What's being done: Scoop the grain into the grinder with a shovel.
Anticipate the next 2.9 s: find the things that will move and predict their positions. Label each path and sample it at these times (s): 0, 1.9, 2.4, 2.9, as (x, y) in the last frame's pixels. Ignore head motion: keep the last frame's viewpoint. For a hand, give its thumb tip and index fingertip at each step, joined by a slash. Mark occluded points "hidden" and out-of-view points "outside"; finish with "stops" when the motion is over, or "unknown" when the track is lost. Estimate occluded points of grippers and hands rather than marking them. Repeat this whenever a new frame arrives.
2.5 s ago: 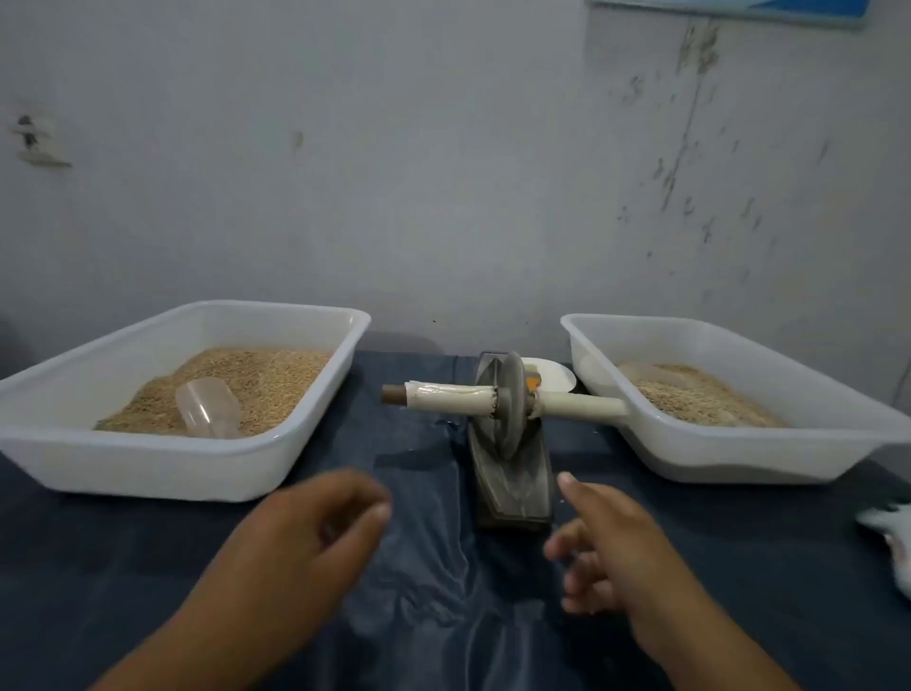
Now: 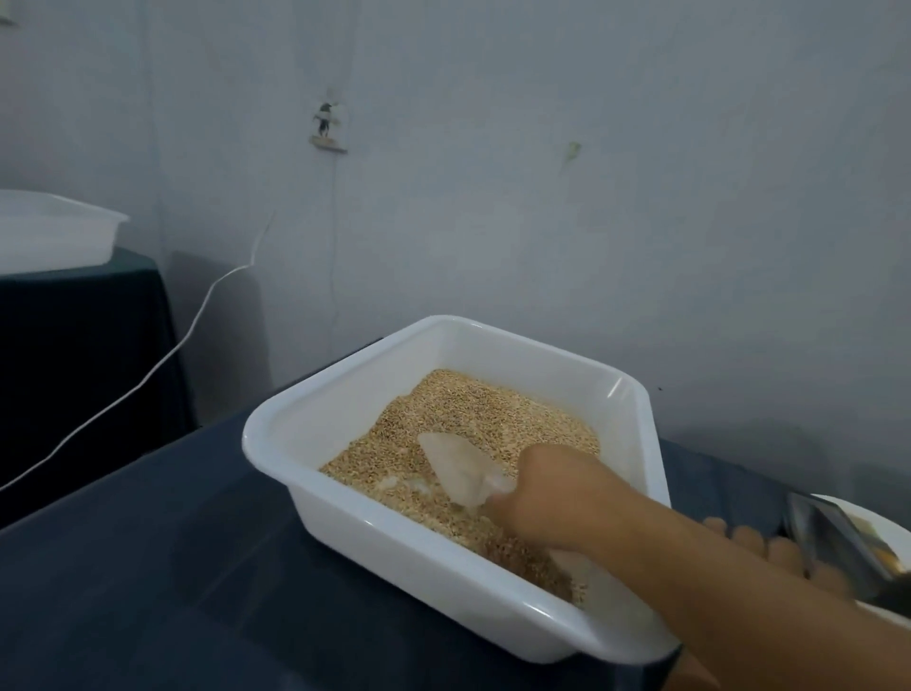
clear plastic scoop: (467, 473) (524, 373) outside outside
metal grinding wheel with white handles: outside outside outside (880, 577)
right hand: (487, 494)/(525, 501) (532, 409)/(542, 422) unknown

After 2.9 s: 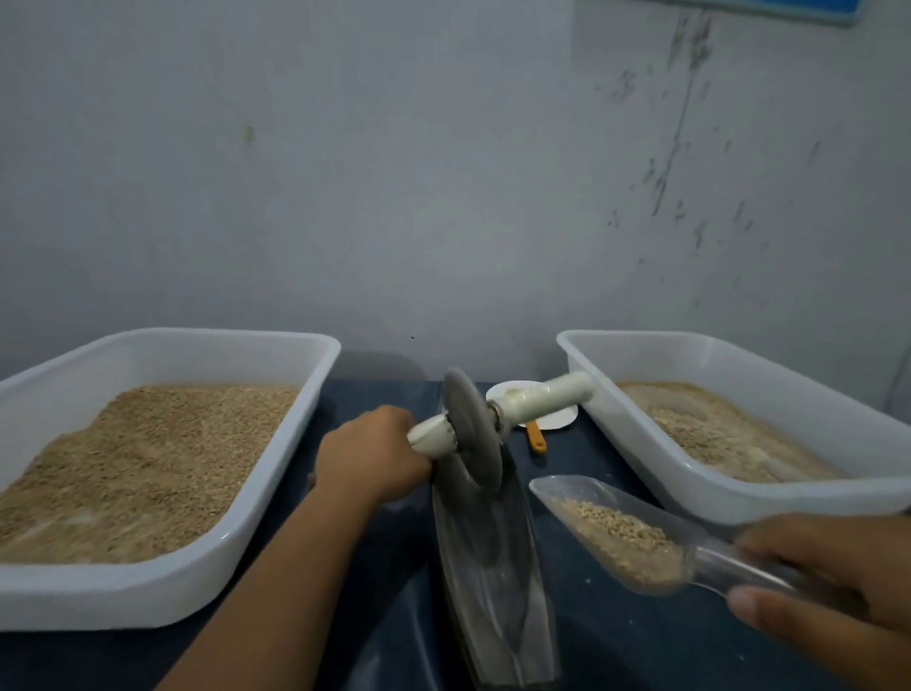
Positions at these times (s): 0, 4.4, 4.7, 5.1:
clear plastic scoop: (643, 543) (133, 493) stops
metal grinding wheel with white handles: (474, 429) (423, 391) (453, 400) (469, 425)
left hand: (424, 463)/(411, 452) (405, 422)/(395, 411) (408, 438)/(396, 429) (407, 455)/(402, 440)
right hand: (785, 614)/(685, 520) (487, 437)/(497, 477) (510, 531)/(495, 535) (535, 499)/(527, 528)

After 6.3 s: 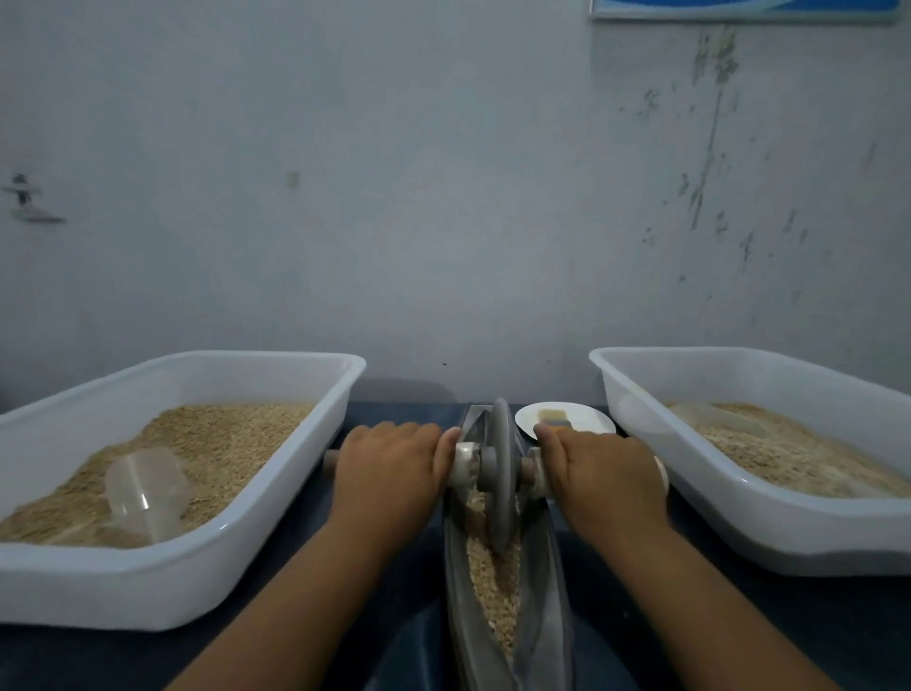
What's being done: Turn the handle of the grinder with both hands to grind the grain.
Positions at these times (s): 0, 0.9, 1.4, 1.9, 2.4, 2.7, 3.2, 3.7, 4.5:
metal grinding wheel with white handles: (500, 472) (506, 499) (494, 474) (507, 484) (511, 508) (495, 467) (498, 475) (509, 512) (501, 479)
left hand: (455, 426)/(433, 457) (435, 426)/(420, 460) (427, 429)/(420, 458) (426, 419)/(415, 453) (422, 430)/(390, 473) (424, 431)/(407, 448) (410, 463)/(404, 428) (409, 439)/(371, 484) (410, 473)/(393, 423)
right hand: (540, 425)/(540, 442) (564, 435)/(571, 454) (541, 430)/(550, 457) (554, 432)/(561, 478) (566, 445)/(591, 498) (550, 433)/(559, 454) (557, 429)/(574, 470) (567, 457)/(592, 495) (561, 428)/(573, 467)

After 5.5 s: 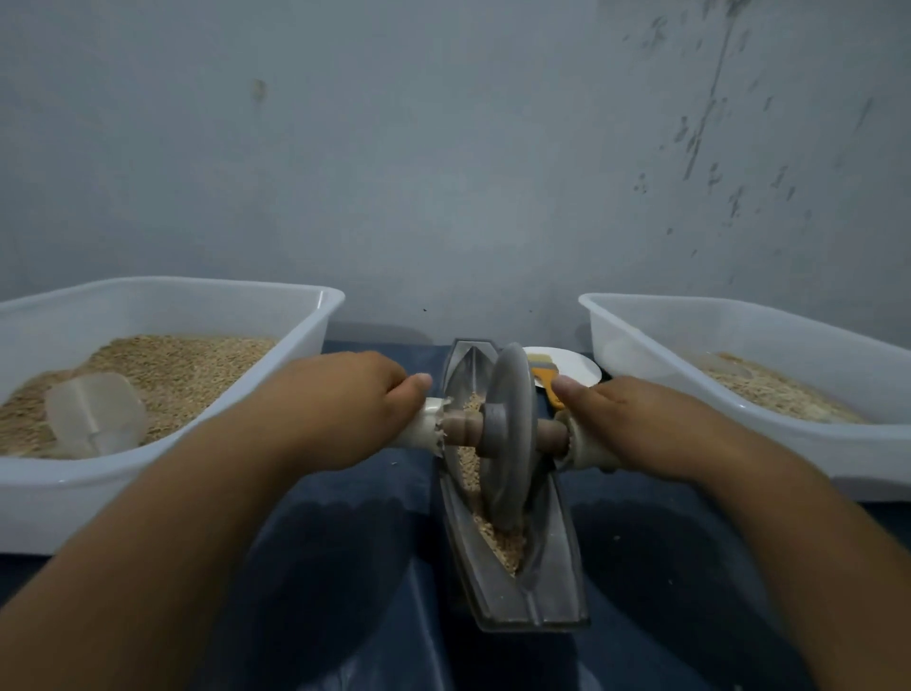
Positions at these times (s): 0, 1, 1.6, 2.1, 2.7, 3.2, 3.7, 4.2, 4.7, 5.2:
metal grinding wheel with white handles: (510, 433) (499, 416) (504, 426) (515, 438) (511, 439) (509, 432) (507, 435) (510, 436) stops
left hand: (431, 370)/(396, 418) (394, 408)/(394, 401) (386, 437)/(393, 425) (385, 455)/(396, 440) (380, 479)/(388, 449) (380, 456)/(387, 441) (385, 473)/(385, 446) (387, 471)/(386, 444) (384, 477)/(382, 445) (380, 464)/(384, 441)
right hand: (552, 374)/(570, 435) (577, 437)/(575, 421) (592, 454)/(594, 438) (611, 494)/(597, 465) (619, 486)/(609, 460) (609, 482)/(601, 455) (605, 485)/(603, 457) (607, 487)/(601, 457) (613, 488)/(604, 458) (603, 493)/(597, 463)

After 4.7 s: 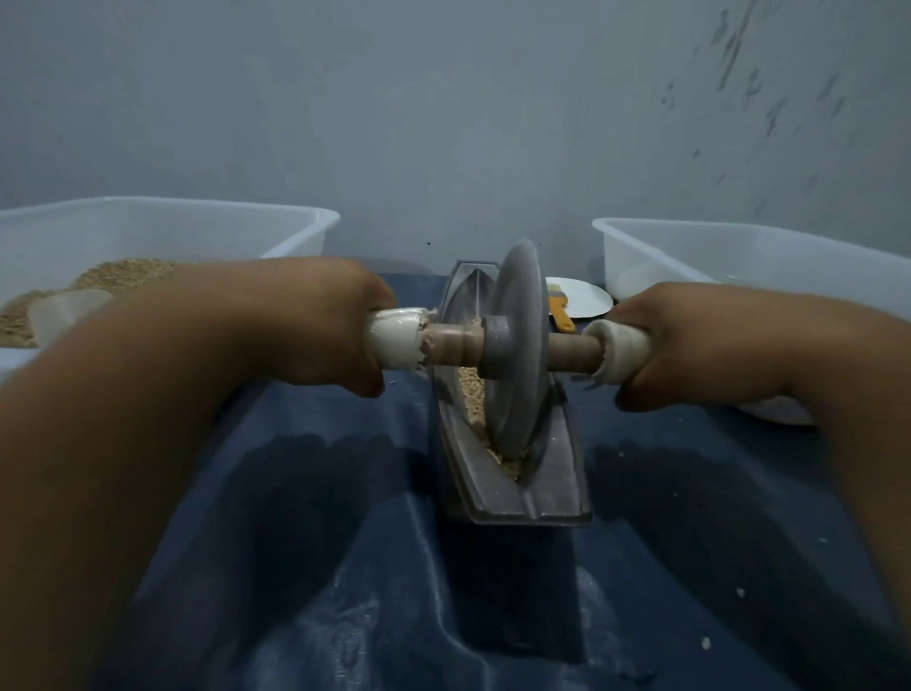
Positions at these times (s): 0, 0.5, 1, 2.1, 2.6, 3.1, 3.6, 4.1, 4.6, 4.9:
metal grinding wheel with white handles: (517, 348) (517, 349) (519, 352) (514, 340) (512, 337) (506, 340) (490, 315) (503, 326) (513, 341) (489, 327)
left hand: (378, 389)/(375, 354) (374, 376)/(377, 351) (377, 383)/(377, 350) (383, 339)/(386, 323) (383, 334)/(388, 319) (370, 361)/(372, 341) (379, 320)/(381, 311) (386, 317)/(381, 312) (389, 332)/(388, 323) (380, 344)/(379, 331)
right hand: (620, 401)/(612, 371) (609, 407)/(604, 376) (613, 410)/(605, 378) (585, 390)/(590, 368) (582, 386)/(590, 363) (588, 394)/(601, 360) (567, 328)/(565, 304) (572, 356)/(570, 330) (577, 388)/(583, 358) (566, 334)/(572, 314)

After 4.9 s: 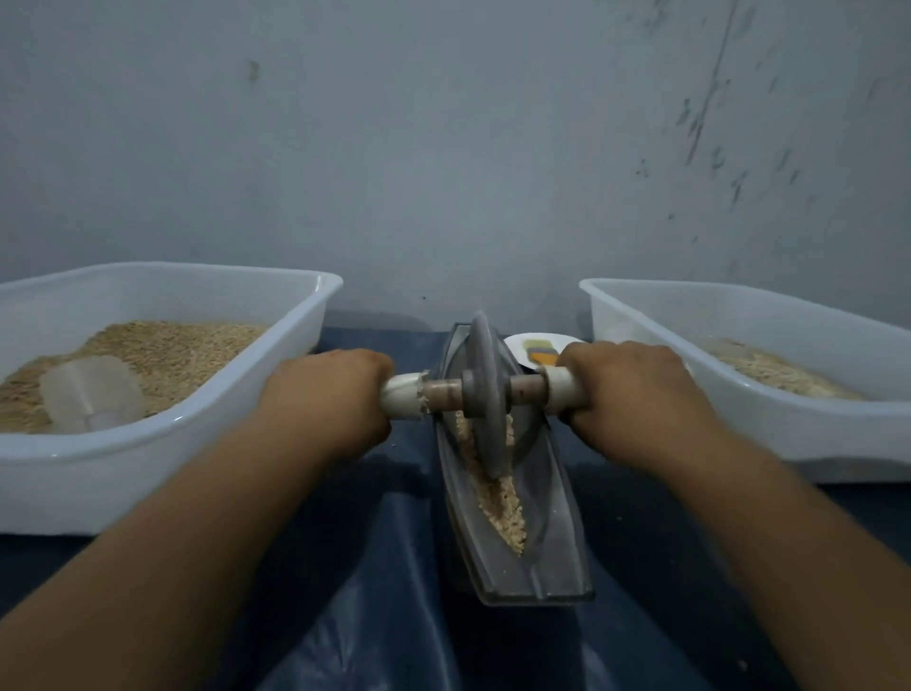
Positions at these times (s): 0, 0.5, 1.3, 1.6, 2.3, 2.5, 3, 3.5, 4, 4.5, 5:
metal grinding wheel with white handles: (487, 393) (490, 387) (508, 405) (502, 407) (509, 408) (494, 393) (494, 391) (488, 379) (515, 419) (492, 356) (489, 363)
left hand: (382, 410)/(382, 398) (387, 384)/(383, 381) (386, 402)/(388, 387) (377, 429)/(381, 410) (383, 414)/(384, 398) (383, 393)/(384, 388) (381, 395)/(381, 389) (376, 377)/(376, 376) (366, 422)/(380, 405) (391, 345)/(399, 336) (389, 372)/(397, 362)
right hand: (560, 399)/(565, 380) (562, 404)/(558, 377) (578, 449)/(582, 424) (587, 442)/(589, 420) (583, 454)/(587, 431) (568, 412)/(563, 392) (569, 408)/(562, 385) (564, 388)/(562, 371) (607, 476)/(603, 447) (556, 381)/(545, 352) (551, 394)/(558, 375)

